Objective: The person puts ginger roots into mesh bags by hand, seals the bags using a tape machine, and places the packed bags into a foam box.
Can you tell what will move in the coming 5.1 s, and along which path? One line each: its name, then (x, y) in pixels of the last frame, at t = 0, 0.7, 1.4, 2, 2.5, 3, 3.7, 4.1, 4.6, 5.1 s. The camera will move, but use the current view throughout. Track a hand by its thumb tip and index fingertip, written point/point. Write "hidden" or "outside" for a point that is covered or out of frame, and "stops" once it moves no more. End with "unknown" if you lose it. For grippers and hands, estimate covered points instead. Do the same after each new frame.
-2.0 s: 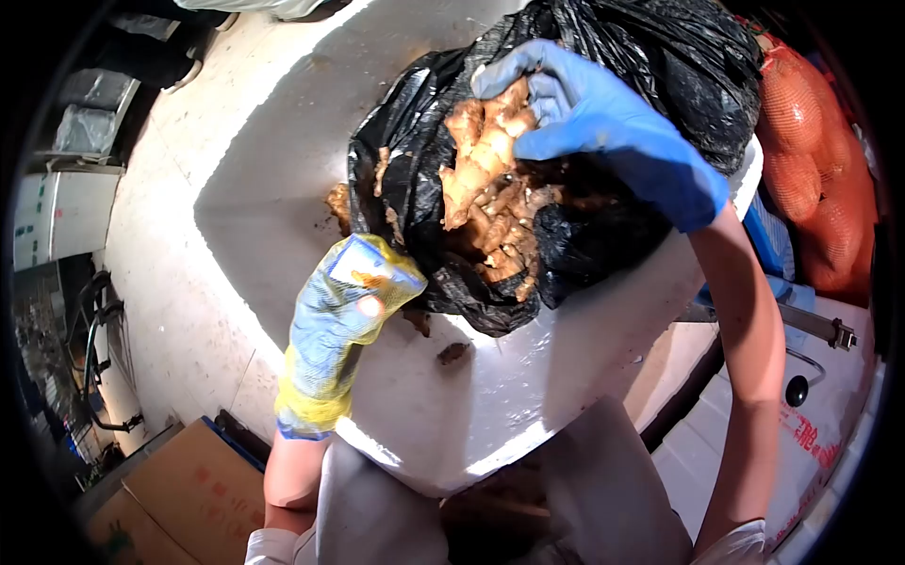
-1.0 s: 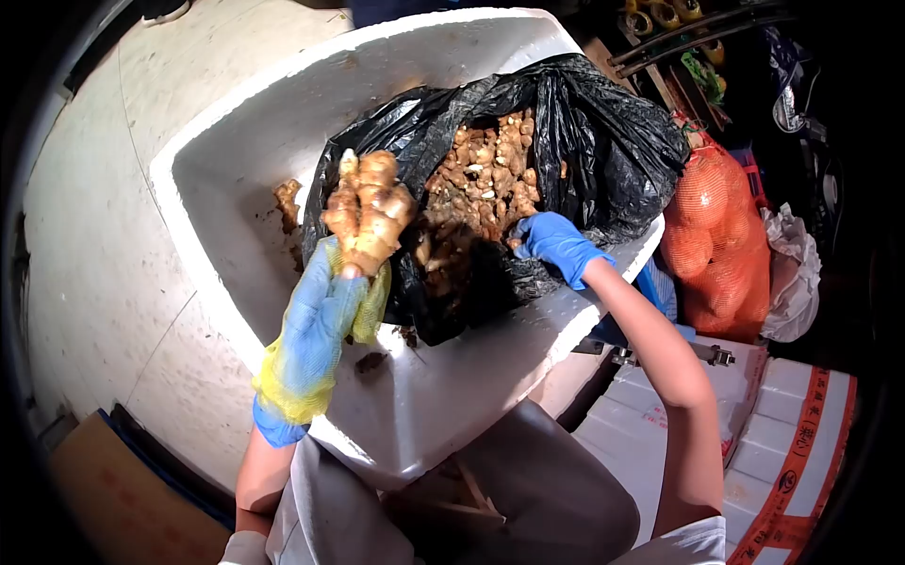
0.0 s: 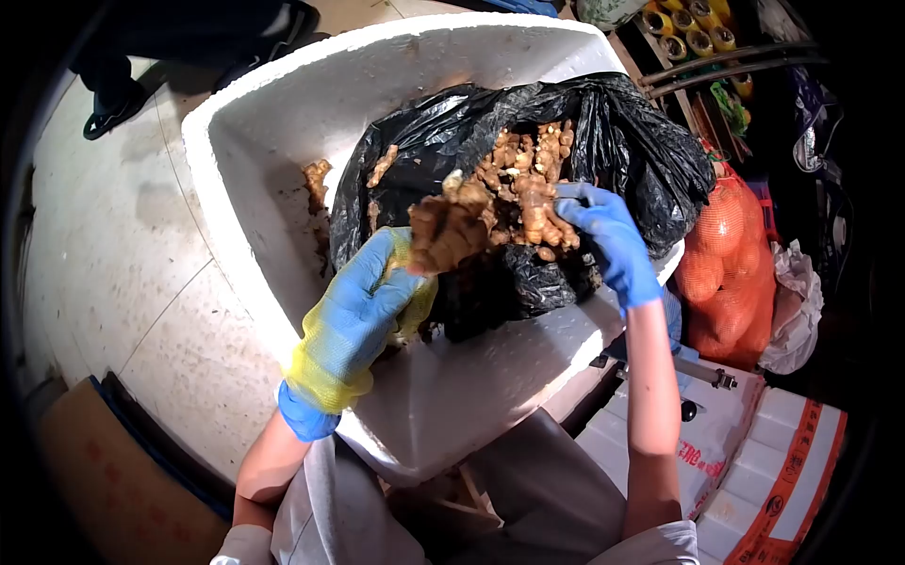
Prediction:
yellow mesh bag: (353, 328) (374, 342) (367, 337) (352, 337) (359, 336) (370, 327) (331, 333) (337, 334) (331, 322) (340, 330)
bunch of ginger roots: (450, 229) (497, 290) (440, 288) (455, 281) (456, 292) (439, 275) (409, 306) (415, 304) (419, 270) (424, 272)
left hand: (423, 268)/(423, 256) (464, 348)/(473, 294) (356, 264)/(395, 221) (408, 285)/(396, 227) (383, 249)/(426, 238) (404, 255)/(399, 222) (331, 238)/(372, 217) (352, 230)/(388, 214) (358, 233)/(375, 222) (343, 237)/(377, 212)
right hand: (559, 205)/(554, 196) (498, 236)/(493, 233) (569, 204)/(578, 211) (597, 204)/(607, 198) (498, 335)/(500, 279) (432, 316)/(457, 261) (543, 238)/(541, 232) (561, 213)/(562, 215) (588, 268)/(564, 246) (459, 252)/(461, 216)

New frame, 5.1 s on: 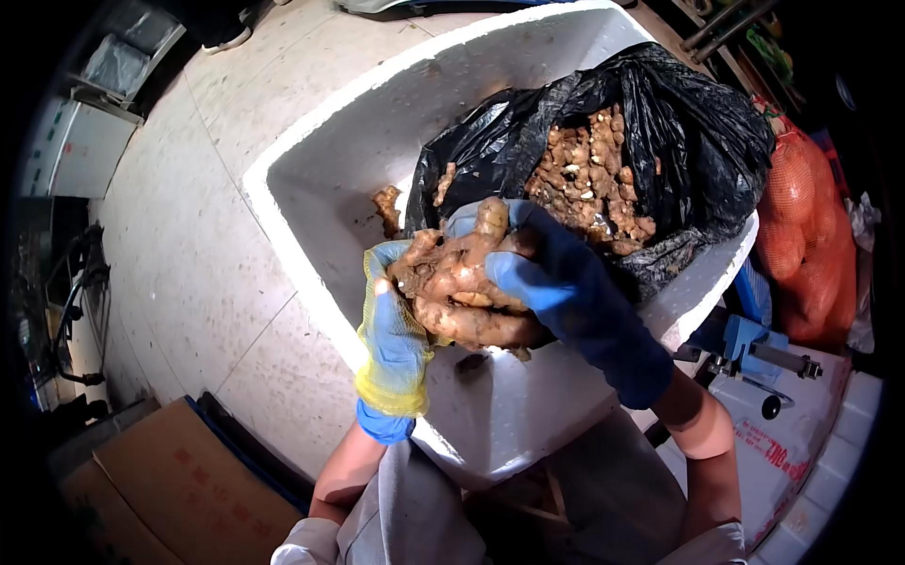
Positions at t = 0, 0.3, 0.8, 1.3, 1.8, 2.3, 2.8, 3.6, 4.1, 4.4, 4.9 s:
yellow mesh bag: (392, 343) (397, 342) (367, 349) (363, 343) (361, 346) (374, 525) (352, 429) (268, 433) hidden hidden outside
bunch of ginger roots: (464, 285) (462, 295) (421, 274) (425, 264) (416, 259) (474, 392) (359, 367) (303, 347) hidden hidden outside
left hand: (382, 264)/(419, 236) (411, 262)/(413, 243) (344, 267)/(346, 243) (347, 275)/(342, 242) (326, 247)/(364, 221) (246, 396)/(405, 281) (287, 297)/(347, 259) (222, 333)/(234, 282) unknown
right hand: (492, 263)/(493, 228) (472, 296)/(481, 251) (530, 209)/(506, 211) (449, 351)/(446, 345) (450, 366)/(460, 351) unknown

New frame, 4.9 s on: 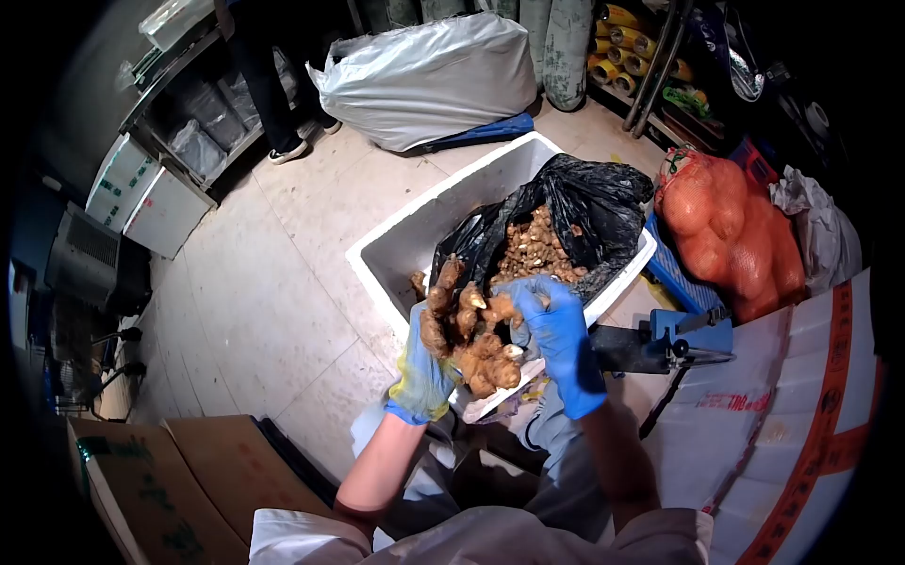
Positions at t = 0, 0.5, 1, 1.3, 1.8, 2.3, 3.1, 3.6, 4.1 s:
yellow mesh bag: (421, 370) (419, 376) (472, 399) (471, 404) (462, 431) (443, 393) (474, 345) (489, 346) (475, 334)
bunch of ginger roots: (467, 328) (464, 345) (526, 379) (524, 382) (509, 422) (475, 416) (485, 400) (495, 391) (493, 357)
left hand: (429, 295)/(459, 270) (434, 303)/(461, 292) (496, 360)/(522, 339) (503, 368)/(525, 349) (479, 389)/(510, 374) (484, 355)/(505, 334) (477, 342)/(502, 331) (477, 336)/(502, 333) (456, 318)/(479, 305)
right hand: (512, 293)/(507, 292) (500, 321)/(493, 313) (520, 333)/(504, 337) (521, 352)/(503, 357) (501, 356)/(484, 362) (494, 347)/(474, 351) (522, 308)/(511, 294) (543, 329)/(540, 319) (516, 362)/(509, 361)

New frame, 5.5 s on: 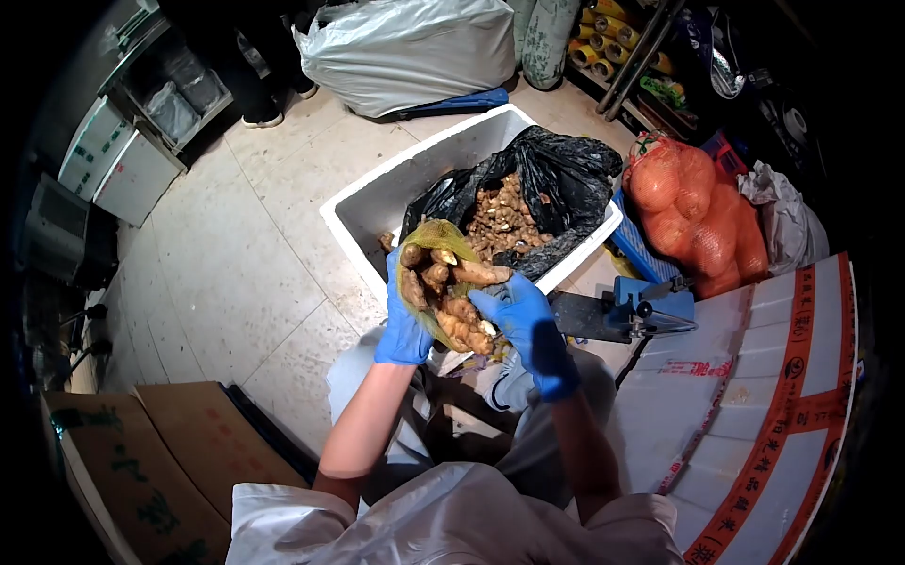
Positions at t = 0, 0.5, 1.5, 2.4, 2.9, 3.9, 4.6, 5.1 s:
yellow mesh bag: (436, 275) (465, 293) (475, 318) (462, 285) (465, 274) (490, 273) (561, 229) (555, 276)
bunch of ginger roots: (450, 294) (461, 301) (469, 323) (459, 288) (465, 277) (487, 281) (536, 257) (540, 297)
left hand: (408, 246)/(431, 228) (417, 249)/(438, 243) (459, 270)/(477, 268) (417, 259)/(443, 250) (428, 253)/(455, 242) (472, 261)/(501, 257) (442, 248)/(438, 240) (554, 232)/(549, 212)
right hand: (475, 294)/(479, 289) (529, 327)/(537, 330) (532, 307)/(540, 297) (504, 289)/(510, 286) (580, 234)/(581, 238) (519, 236)/(526, 235) (615, 131)/(608, 146) (592, 156)/(594, 171)

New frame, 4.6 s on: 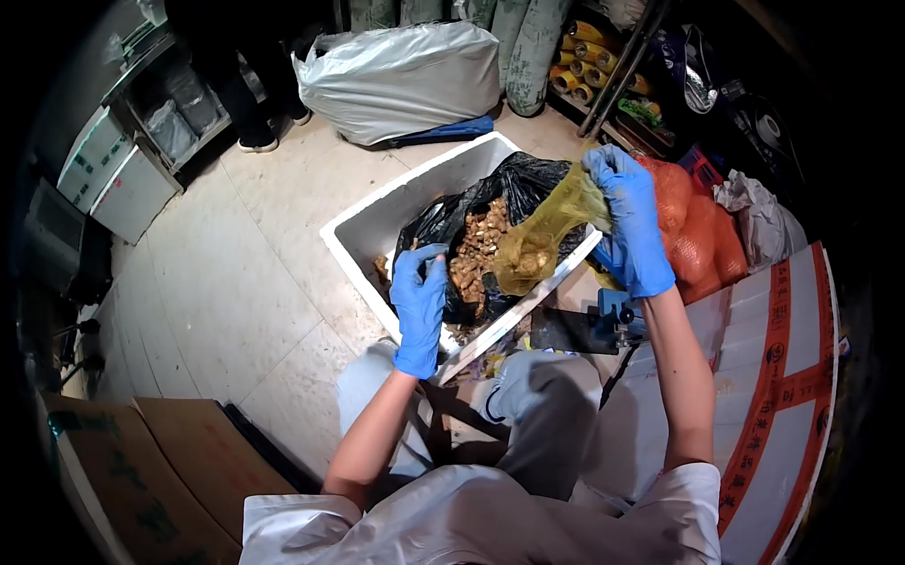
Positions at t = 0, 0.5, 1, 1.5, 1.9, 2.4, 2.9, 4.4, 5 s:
yellow mesh bag: (544, 237) (541, 276) (543, 280) (558, 305) (513, 305) (484, 273) (509, 304) (541, 271) (591, 304)
bunch of ginger roots: (525, 261) (529, 295) (539, 296) (554, 329) (514, 337) (488, 315) (512, 328) (540, 289) (588, 313)
left hand: (441, 260)/(437, 253) (538, 239)/(533, 223) (544, 243)/(540, 220) (602, 238)/(580, 224) (593, 151)/(581, 157) (550, 237)/(523, 184) (568, 225)/(562, 218) (578, 207)/(630, 183) (589, 257)/(616, 247)
right hand: (586, 153)/(581, 167) (568, 175)/(570, 187) (558, 167)/(550, 186) (538, 282)/(503, 271) (483, 325)/(467, 301) (517, 307)/(484, 291) (524, 314)/(486, 301) (571, 280)/(530, 267) (560, 310)/(558, 298)

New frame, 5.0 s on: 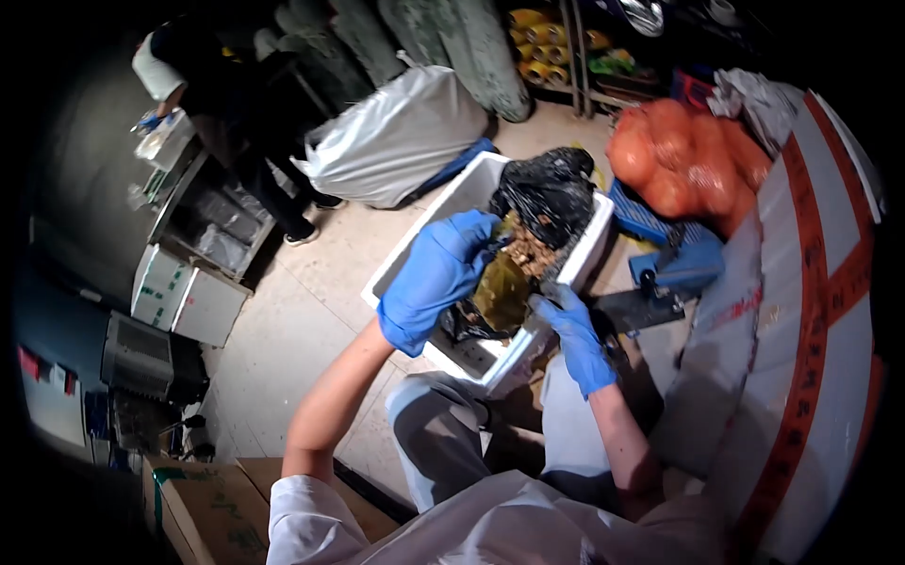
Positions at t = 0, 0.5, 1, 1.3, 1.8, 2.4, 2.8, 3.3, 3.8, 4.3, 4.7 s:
yellow mesh bag: (502, 287) (609, 307) (642, 281) (639, 278) (630, 285) (626, 293) (627, 293) (628, 294) (631, 289) (618, 326) (633, 309)
bunch of ginger roots: (502, 295) hidden hidden hidden (628, 287) (625, 295) (626, 295) (627, 295) (629, 292) (617, 329) (627, 316)
blue bag sealing machine with lever: (674, 266) (674, 266) (674, 266) (674, 266) (674, 266) (668, 263) (663, 264) (694, 271) (675, 252) (684, 259) (684, 259)
left hand: (483, 247)/(505, 226) (618, 284)/(608, 292) (653, 256)/(646, 260) (646, 252)/(640, 257) (644, 256)/(639, 261) (644, 258)/(640, 259) (644, 256)/(639, 257) (638, 270)/(644, 265) (644, 265)/(644, 265) (637, 303)/(634, 303) (687, 228)/(684, 236)
right hand: (530, 298)/(538, 287) (596, 322)/(615, 309) (638, 292)/(650, 298) (639, 310)/(642, 305) (639, 289)/(640, 271) (601, 302)/(606, 302) (568, 316)/(567, 306) (564, 337)/(563, 334) (646, 289)/(648, 274) (639, 339)/(650, 330) (631, 291)/(625, 290)

